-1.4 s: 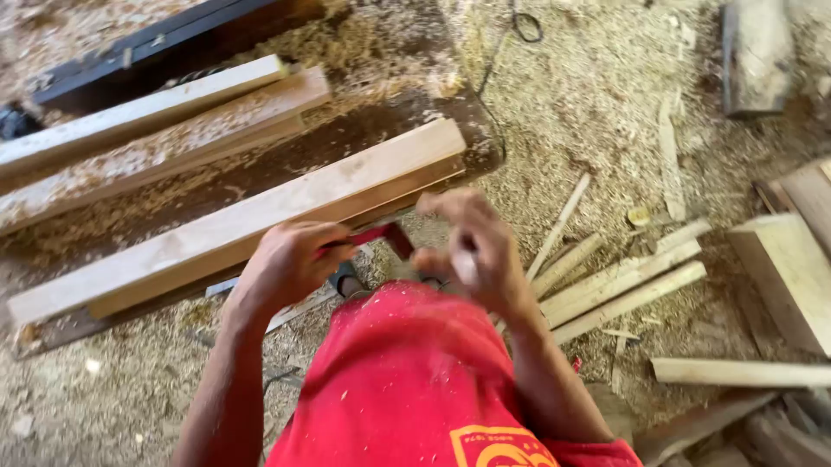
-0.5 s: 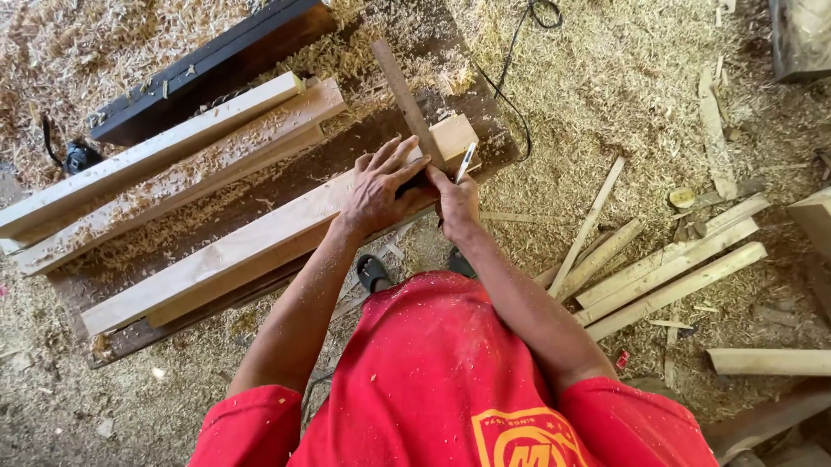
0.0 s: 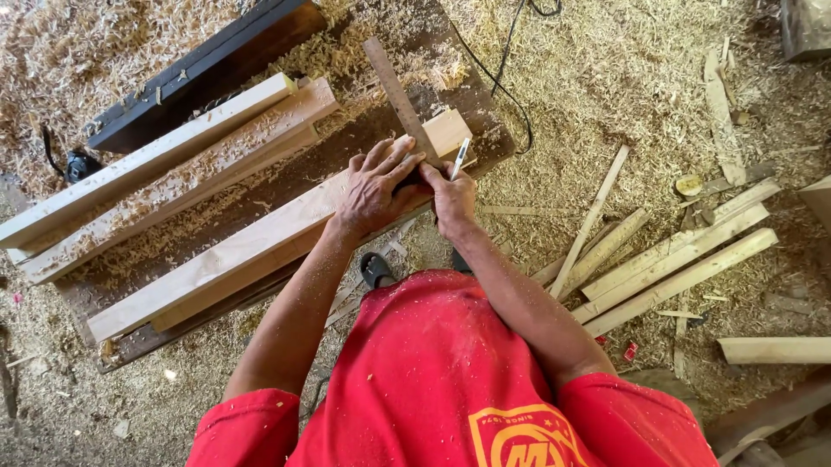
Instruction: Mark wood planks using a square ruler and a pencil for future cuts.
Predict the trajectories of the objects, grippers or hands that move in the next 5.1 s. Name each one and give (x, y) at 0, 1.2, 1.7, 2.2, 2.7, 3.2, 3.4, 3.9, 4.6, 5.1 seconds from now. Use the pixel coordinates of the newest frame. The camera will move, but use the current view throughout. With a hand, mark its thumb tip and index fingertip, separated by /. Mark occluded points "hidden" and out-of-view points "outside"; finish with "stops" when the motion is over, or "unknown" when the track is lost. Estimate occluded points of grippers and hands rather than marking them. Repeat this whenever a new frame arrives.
try square with metal blade and dark handle: (405, 112) (400, 107) (404, 107) (415, 97) (418, 94) stops
white marking pen: (458, 158) (457, 144) (475, 147) (471, 140) (472, 137) (472, 138) (476, 136) (476, 110) (475, 119) (489, 128)
left hand: (419, 192)/(418, 154) (407, 192)/(424, 152) (431, 197)/(428, 153) (444, 193)/(441, 144) (444, 184)/(444, 140) (445, 183)/(444, 140) (436, 185)/(445, 140) (425, 182)/(444, 138) stops
right hand: (425, 166)/(426, 166) (439, 140)/(436, 134) (461, 168)/(456, 176) (447, 161)/(441, 161) (448, 159)/(439, 161) (448, 158)/(441, 162) (460, 159)/(462, 172) (461, 102)/(457, 95) (458, 112)/(452, 109) (482, 144)/(472, 146)

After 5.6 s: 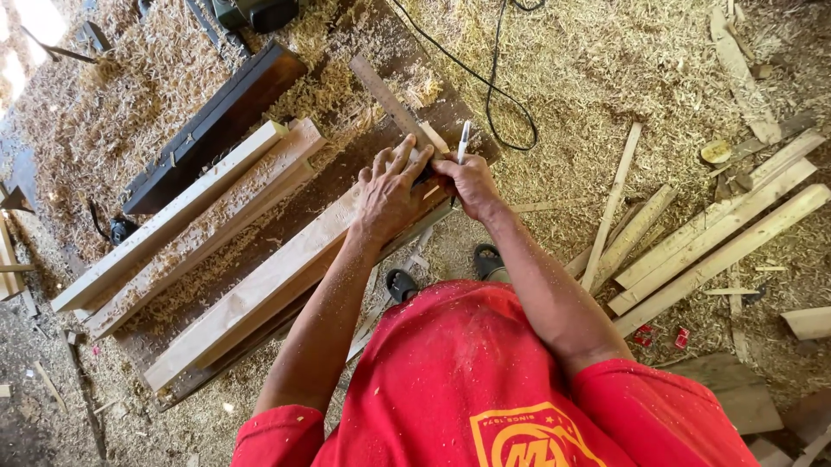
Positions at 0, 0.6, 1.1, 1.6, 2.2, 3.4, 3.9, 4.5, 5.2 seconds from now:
try square with metal blade and dark handle: (396, 110) (396, 111) (392, 106) (403, 120) (225, 285) (256, 230) (261, 229) (178, 330) (233, 282)
white marking pen: (464, 141) (490, 130) (460, 120) (494, 110) (437, 112) (464, 201) (476, 184) (411, 231) (284, 300)
long pale planed wood plank: (301, 252) (301, 252) (301, 252) (301, 252) (301, 252) (286, 271) (283, 271) (305, 253) (305, 253)
left hand: (430, 183)/(429, 149) (423, 189)/(428, 150) (424, 192)/(435, 147) (427, 179)/(422, 157) (274, 306)/(248, 293) (286, 252)/(260, 238) (301, 253)/(270, 235) (230, 334)/(189, 336) (269, 339)/(249, 314)
right hand: (438, 165)/(434, 166) (467, 147)/(466, 159) (437, 115)/(433, 114) (460, 120)/(460, 118) (410, 128)/(413, 127) (443, 189)/(431, 178) (451, 174)/(444, 172) (403, 243)/(402, 253) (268, 317)/(271, 317)

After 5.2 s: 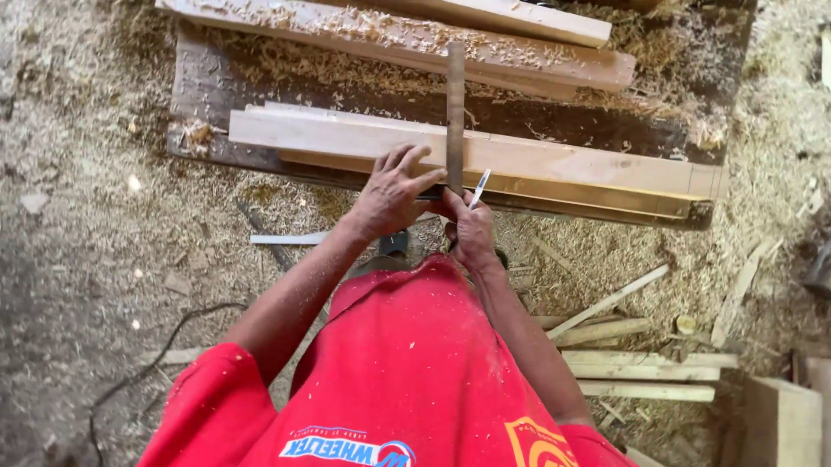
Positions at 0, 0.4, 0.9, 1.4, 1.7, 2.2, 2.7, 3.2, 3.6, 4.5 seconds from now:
try square with metal blade and dark handle: (454, 130) (462, 118) (464, 114) (463, 115) (461, 113) (460, 115) (492, 116) stops
white marking pen: (479, 189) (479, 178) (481, 178) (530, 179) (493, 165) (501, 189) (512, 196) (510, 194) (509, 193) (528, 168)
left hand: (434, 210)/(443, 173) (425, 191)/(452, 159) (432, 193)/(454, 158) (421, 188)/(454, 156) (416, 184)/(455, 153) (417, 182)/(455, 153) (455, 192)/(485, 164) (453, 191)/(487, 163) (453, 192)/(486, 161) (449, 186)/(486, 163)
right hand: (449, 190)/(442, 191) (449, 173)/(447, 177) (451, 174)/(446, 176) (529, 158)/(502, 172) (483, 148)/(482, 137) (484, 178)/(479, 193) (482, 185)/(477, 179) (483, 181)/(476, 174) (481, 180)/(475, 175) (518, 146)/(516, 139)

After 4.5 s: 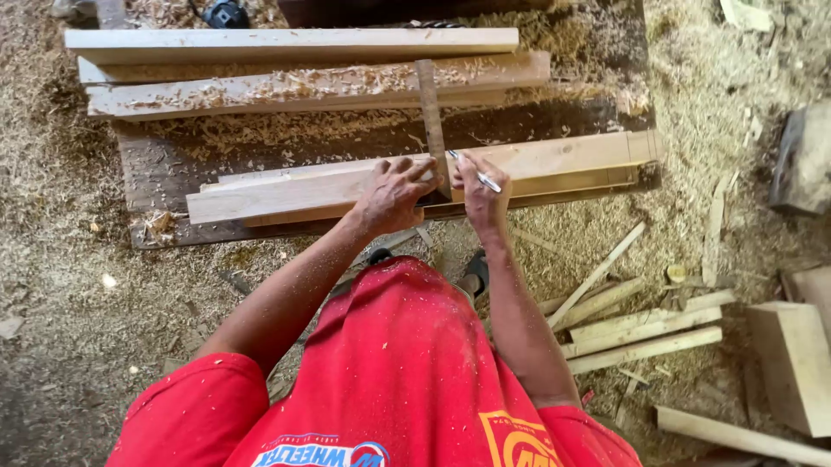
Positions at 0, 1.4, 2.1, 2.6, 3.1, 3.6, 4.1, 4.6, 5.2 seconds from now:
try square with metal blade and dark handle: (434, 132) (127, 218) (170, 200) (161, 184) (160, 184) (175, 189) (138, 208) (287, 172) (285, 172)
white marking pen: (479, 175) (455, 186) (501, 193) (441, 242) (440, 234) (468, 233) (441, 229) (348, 142) (350, 147)
long pale planed wood plank: (428, 176) (428, 176) (426, 180) (427, 172) (424, 171) (423, 180) (278, 223) stops
left hand: (412, 211)/(441, 181) (176, 235)/(166, 231) (202, 207)/(188, 200) (196, 195)/(203, 214) (198, 194)/(206, 202) (217, 200)/(214, 203) (160, 244)/(183, 254) (326, 204)/(325, 210) (317, 197)/(312, 206)
right hand: (464, 158)/(462, 152) (429, 175)/(428, 171) (477, 176)/(473, 171) (428, 217)/(429, 205) (427, 213)/(426, 199) (457, 214)/(457, 201) (404, 205)/(403, 198) (318, 161)/(317, 158) (324, 164)/(322, 165)

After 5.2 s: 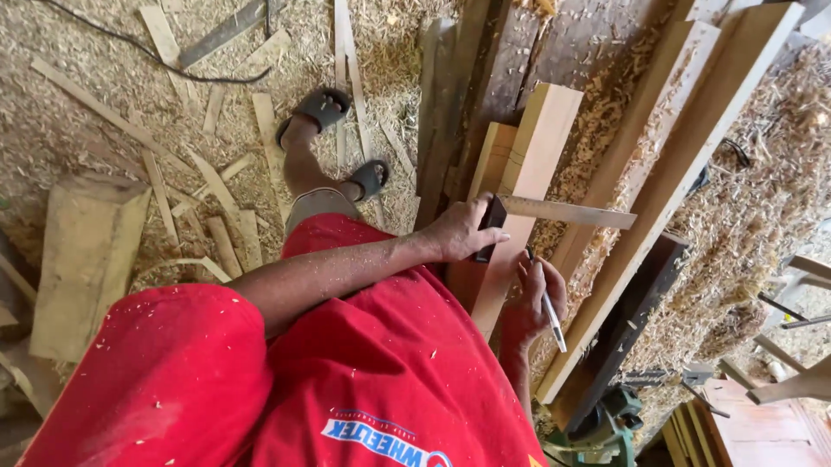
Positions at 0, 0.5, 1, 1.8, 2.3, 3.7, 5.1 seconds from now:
try square with metal blade and dark handle: (545, 210) (549, 208) (551, 208) (543, 204) (560, 185) (535, 177) (564, 176)
white marking pen: (548, 309) (551, 308) (575, 292) (616, 209) (592, 220) (600, 179) (599, 205)
left hand: (507, 237)/(492, 210) (509, 230)/(489, 212) (508, 228)/(491, 208) (513, 226)/(494, 206) (523, 205)/(501, 190) (523, 199)/(505, 182) (525, 195)/(503, 184)
right hand: (540, 267)/(537, 258) (539, 267)/(535, 261) (550, 254)/(554, 245) (570, 190)/(569, 188) (549, 216)/(542, 212) (560, 164)/(558, 161) (560, 199)/(556, 198)

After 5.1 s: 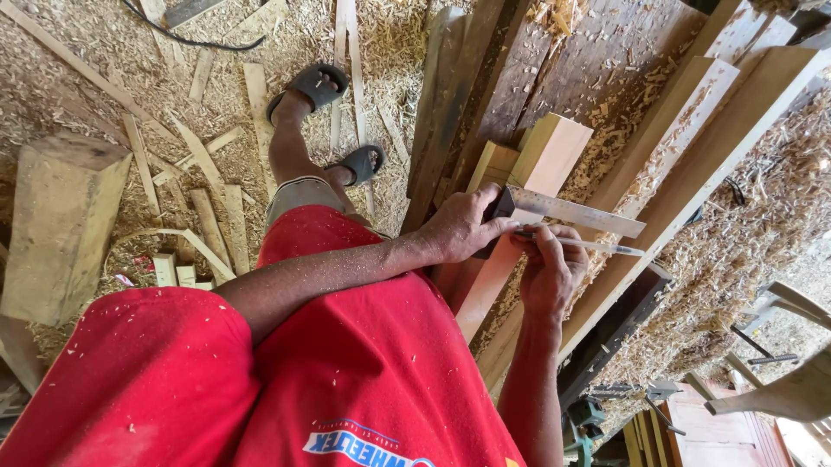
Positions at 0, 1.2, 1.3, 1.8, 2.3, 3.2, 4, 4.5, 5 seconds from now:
try square with metal blade and dark handle: (556, 209) (527, 197) (526, 198) (554, 207) (388, 10) (586, 64) (591, 62) (592, 65) (599, 77)
white marking pen: (587, 244) (604, 219) (604, 216) (648, 246) (606, 297) (438, 271) (441, 279) (428, 300) outside
long pale planed wood plank: (496, 269) (496, 269) (496, 269) (496, 269) (496, 269) (471, 355) (467, 361) (472, 351) (470, 377)
left hand: (514, 223)/(493, 207) (516, 221)/(499, 201) (515, 221)/(500, 200) (516, 222)/(497, 202) (416, 77)/(407, 69) (569, 156)/(552, 139) (570, 157)/(551, 134) (565, 142)/(554, 123) (572, 144)/(556, 126)
right hand: (548, 232)/(544, 230) (564, 196)/(561, 190) (559, 191)/(557, 186) (605, 212)/(601, 211) (580, 257)/(581, 252) (461, 239)/(500, 238) (467, 252)/(500, 251) (460, 280)/(480, 283) outside

